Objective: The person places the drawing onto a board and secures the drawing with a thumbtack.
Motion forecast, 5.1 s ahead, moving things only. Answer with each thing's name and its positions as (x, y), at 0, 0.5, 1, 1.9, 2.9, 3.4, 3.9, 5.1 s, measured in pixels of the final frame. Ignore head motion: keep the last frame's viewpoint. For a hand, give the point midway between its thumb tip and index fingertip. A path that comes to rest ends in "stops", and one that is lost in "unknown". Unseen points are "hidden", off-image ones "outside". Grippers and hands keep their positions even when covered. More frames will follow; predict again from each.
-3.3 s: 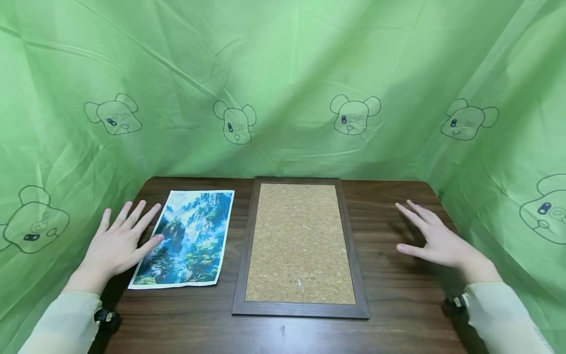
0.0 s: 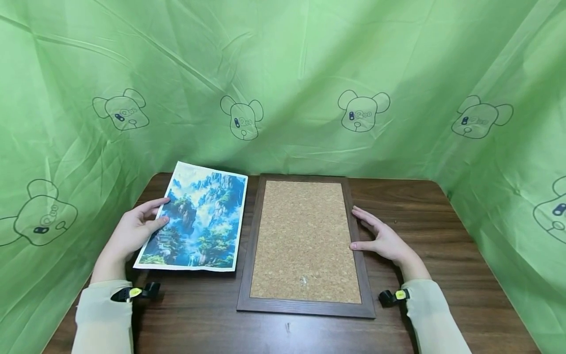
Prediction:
blue landscape drawing: (198, 216) (214, 214) (214, 215) (268, 216) (280, 229) stops
left hand: (163, 208) (179, 204) (181, 202) (237, 204) (246, 222) stops
right hand: (351, 229) (351, 229) (324, 221) stops

